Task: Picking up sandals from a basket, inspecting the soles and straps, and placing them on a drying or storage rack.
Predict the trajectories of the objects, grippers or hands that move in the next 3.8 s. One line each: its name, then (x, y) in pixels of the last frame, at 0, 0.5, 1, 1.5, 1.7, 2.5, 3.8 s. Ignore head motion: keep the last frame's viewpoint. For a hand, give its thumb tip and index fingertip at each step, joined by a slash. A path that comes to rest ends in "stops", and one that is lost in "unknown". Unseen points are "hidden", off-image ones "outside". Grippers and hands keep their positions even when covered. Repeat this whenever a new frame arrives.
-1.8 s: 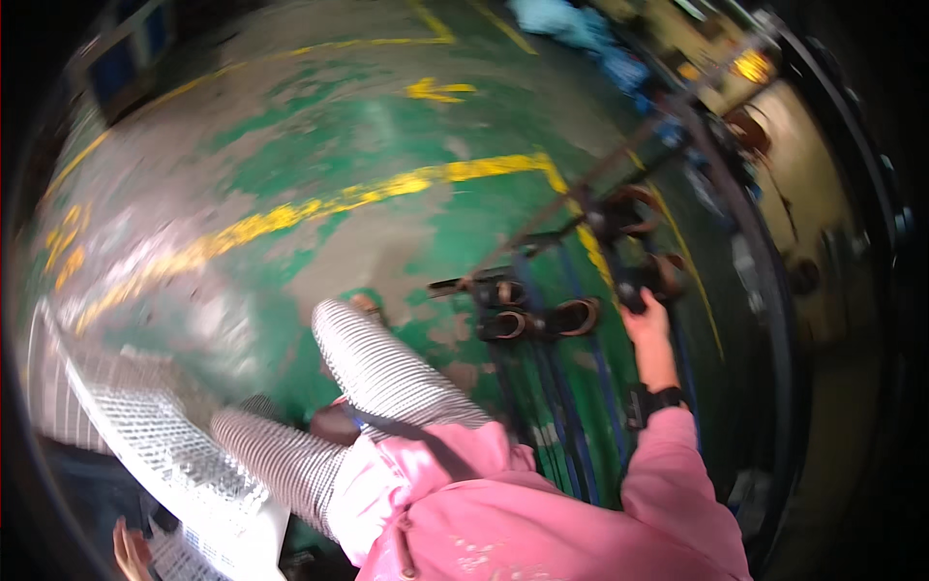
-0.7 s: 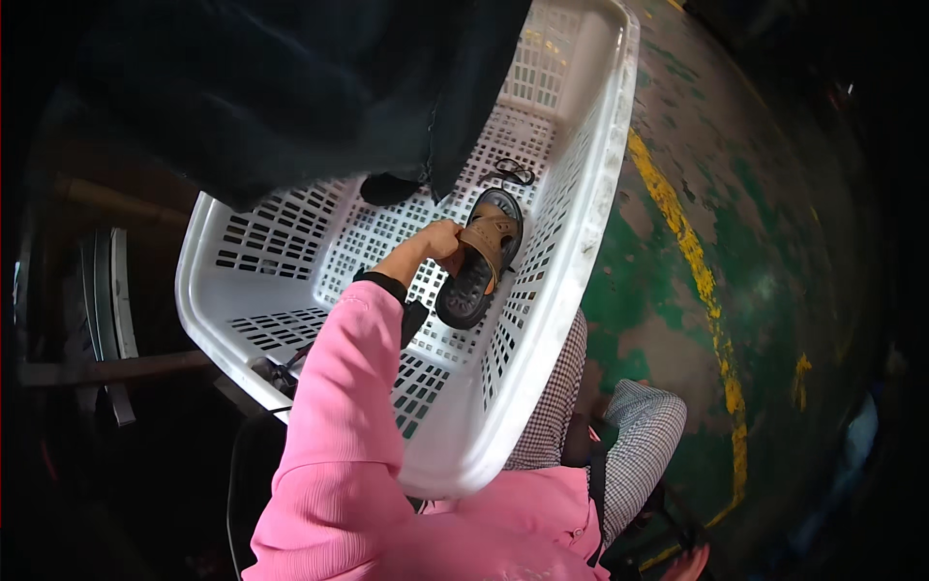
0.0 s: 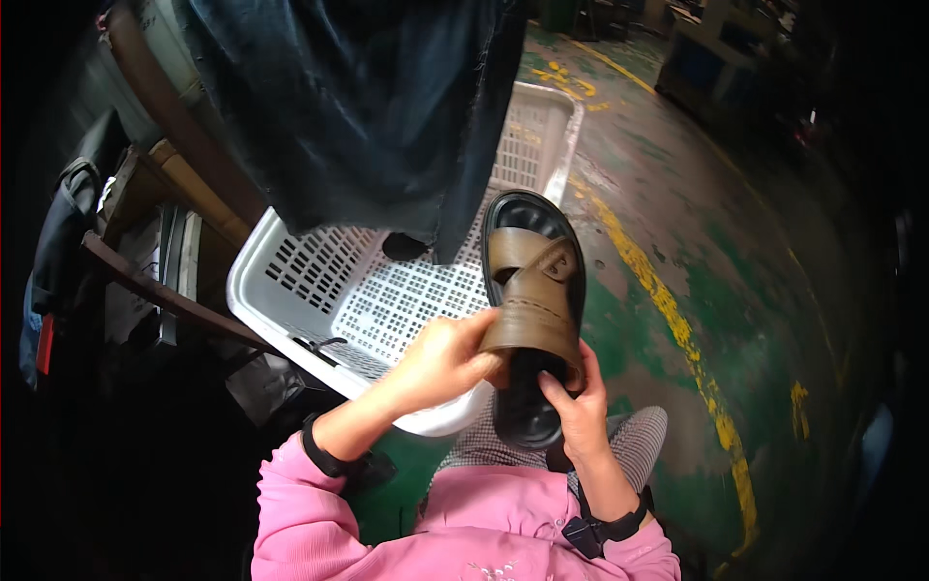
brown sandal with black sole: (533, 312) (646, 412) (639, 434) (622, 441) (624, 440) (700, 460) hidden
left hand: (494, 356)/(506, 318) (613, 414)/(615, 409) (653, 408)/(657, 401) (644, 411)/(648, 406) (650, 399)/(654, 395) (615, 424)/(615, 426) (672, 459)/(671, 461)
right hand: (543, 380)/(571, 337) (638, 460)/(676, 434) (633, 476)/(669, 450) (621, 471)/(653, 445) (625, 474)/(656, 449) (674, 487)/(668, 459) unknown

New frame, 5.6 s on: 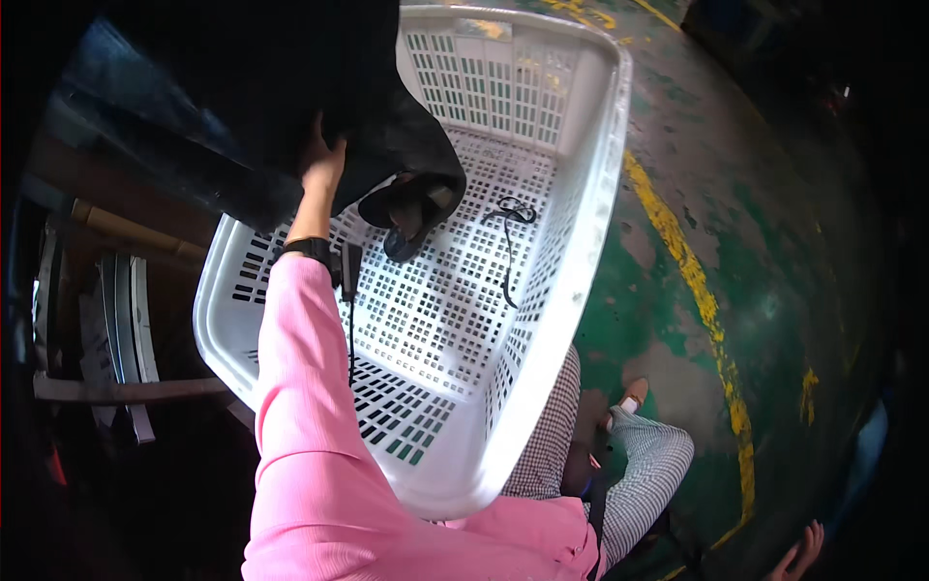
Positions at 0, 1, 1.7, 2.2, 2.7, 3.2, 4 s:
brown sandal with black sole: (411, 221) (447, 276) (654, 564) (714, 521) (689, 542) (668, 552) (714, 557)
dark fabric chute: (261, 102) (309, 87) stops
left hand: (347, 138)/(327, 117) (430, 296)/(441, 264) (567, 502)/(620, 504) (640, 526)/(647, 496) (643, 496)/(659, 492) (623, 501)/(647, 505) (663, 516)/(668, 505)
right hand: (802, 525)/(807, 511) (720, 464)/(718, 455) (633, 531)/(631, 475) (648, 532)/(689, 515) (623, 567)/(649, 548) (601, 567)/(612, 561) (636, 545)/(660, 528)

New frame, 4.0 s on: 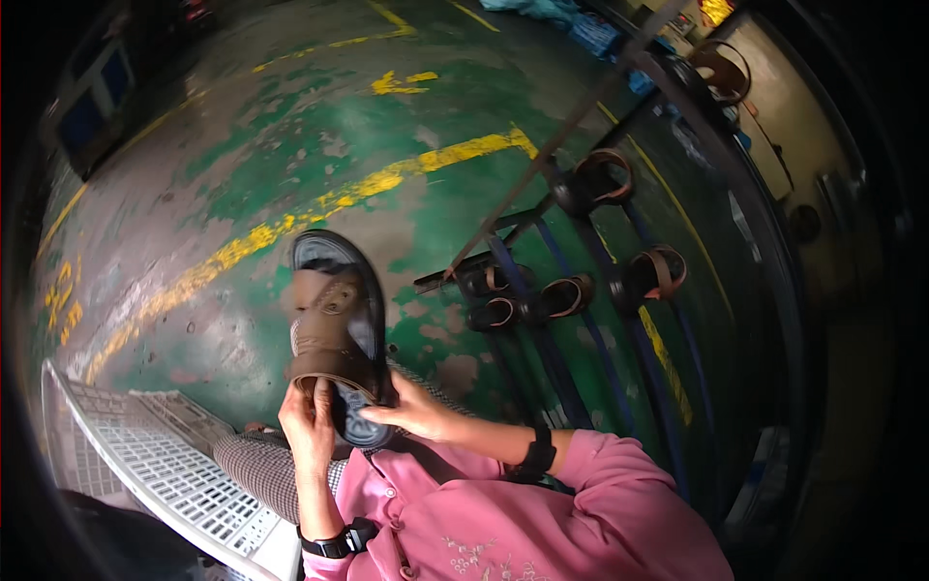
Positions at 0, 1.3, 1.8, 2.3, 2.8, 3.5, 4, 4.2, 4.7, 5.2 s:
brown sandal with black sole: (340, 334) (623, 214) hidden hidden hidden hidden hidden hidden hidden (576, 266)
brown sandal with black sole: hidden hidden (178, 532) (195, 523) (179, 546) (241, 413) (299, 418) (310, 430) (324, 412) (324, 331)
left hand: (323, 388)/(319, 377) (287, 524)/(277, 503) (179, 558)/(180, 555) (198, 538)/(190, 537) (175, 559)/(178, 553) (226, 525)/(219, 512) (247, 410)/(240, 406) (264, 413)/(259, 409) (217, 391)/(216, 389) (289, 433)/(293, 438)
right hand: (363, 416)/(363, 370) (620, 224)/(609, 225) (620, 201)/(618, 202) (523, 162)/(525, 153) (239, 438)/(215, 423) (285, 458)/(250, 401) (340, 447)/(306, 391) (339, 455)/(308, 402) (360, 429)/(324, 383) (347, 365)/(316, 383)

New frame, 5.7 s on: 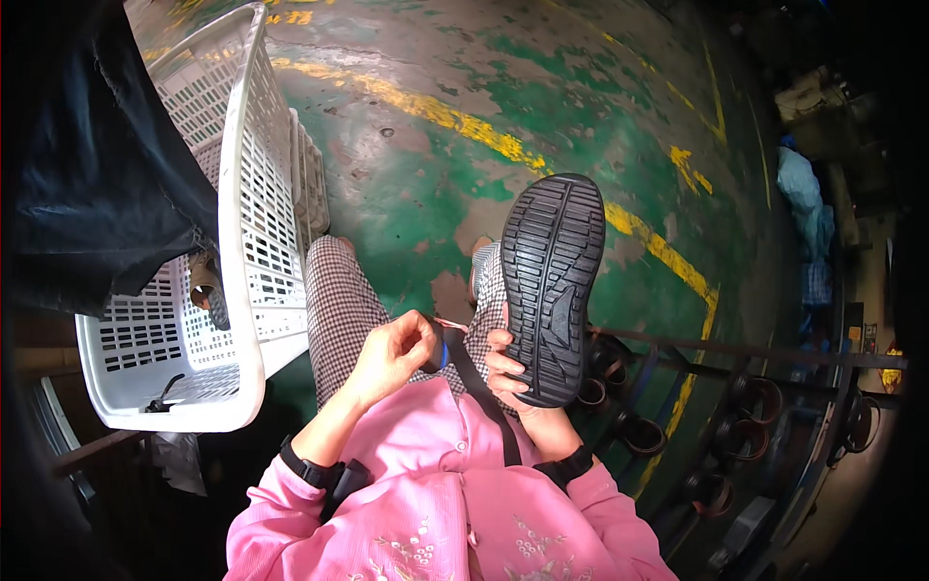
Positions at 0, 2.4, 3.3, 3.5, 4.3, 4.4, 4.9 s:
brown sandal with black sole: (552, 288) hidden hidden hidden (688, 530) stops
brown sandal with heel strap: (208, 288) (185, 243) (469, 238) (508, 251) (561, 281) stops
left hand: (428, 340)/(422, 345) (161, 229)/(172, 226) (446, 414)/(475, 387) (424, 382)/(446, 360) (444, 382)/(461, 364) (445, 384)/(462, 366) (450, 386)/(468, 370)

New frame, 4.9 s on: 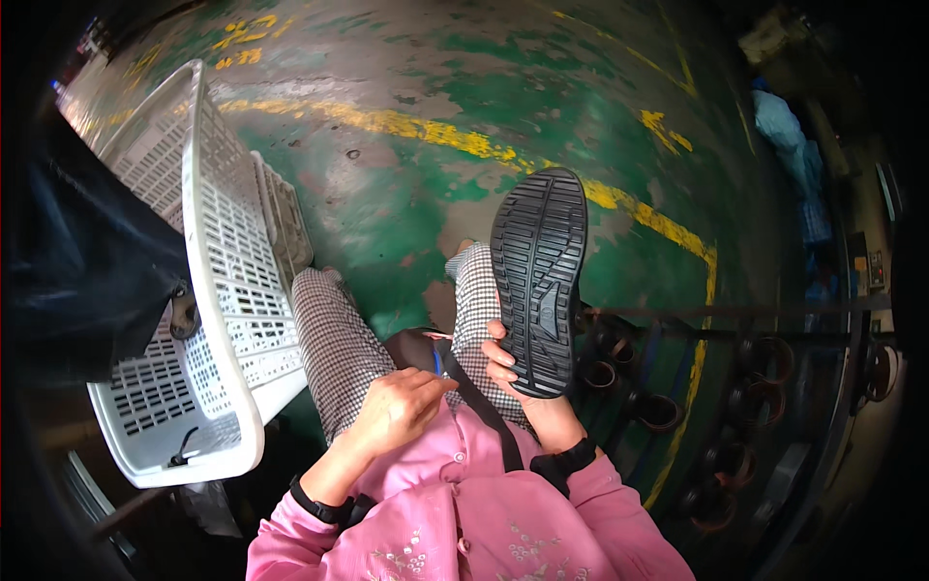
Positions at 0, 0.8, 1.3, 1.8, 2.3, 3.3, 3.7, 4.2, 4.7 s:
brown sandal with heel strap: (539, 282) (760, 300) hidden hidden hidden hidden hidden hidden hidden
metal shoe rack with blue rails: (733, 399) (733, 399) (733, 399) (733, 399) (733, 399) (733, 399) (733, 399) (716, 550) (678, 501)
left hand: (437, 403)/(451, 386) (688, 371)/(713, 319) (711, 487)/(738, 483) (659, 485)/(667, 486) (660, 422)/(668, 419) (661, 434)/(667, 442) (648, 415)/(651, 425) (677, 404)/(677, 405) (662, 449)/(661, 435)
right hand: (544, 319)/(503, 304) (693, 379)/(739, 357) unknown

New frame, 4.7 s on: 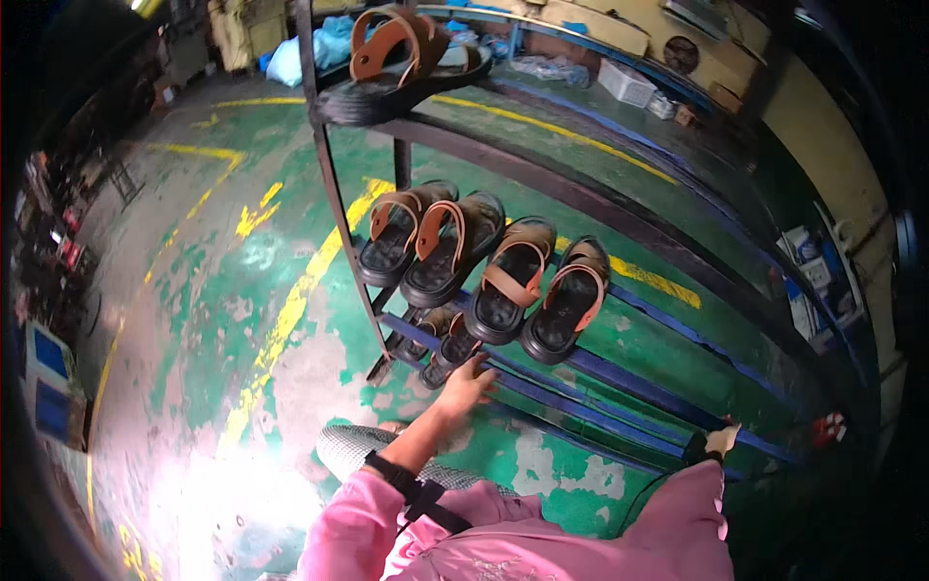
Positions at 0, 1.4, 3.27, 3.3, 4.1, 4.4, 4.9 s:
metal shoe rack with blue rails: (610, 276) (528, 307) (167, 403) (164, 399) (175, 394) stops
left hand: (496, 374)/(490, 359) (400, 333)/(415, 339) (166, 524)/(162, 516) (167, 528)/(164, 520) outside outside unknown
right hand: (734, 420)/(726, 418) (714, 430)/(704, 421) (314, 264)/(310, 279) (310, 263)/(307, 280) (265, 382)/(264, 369) (207, 459)/(208, 446) outside

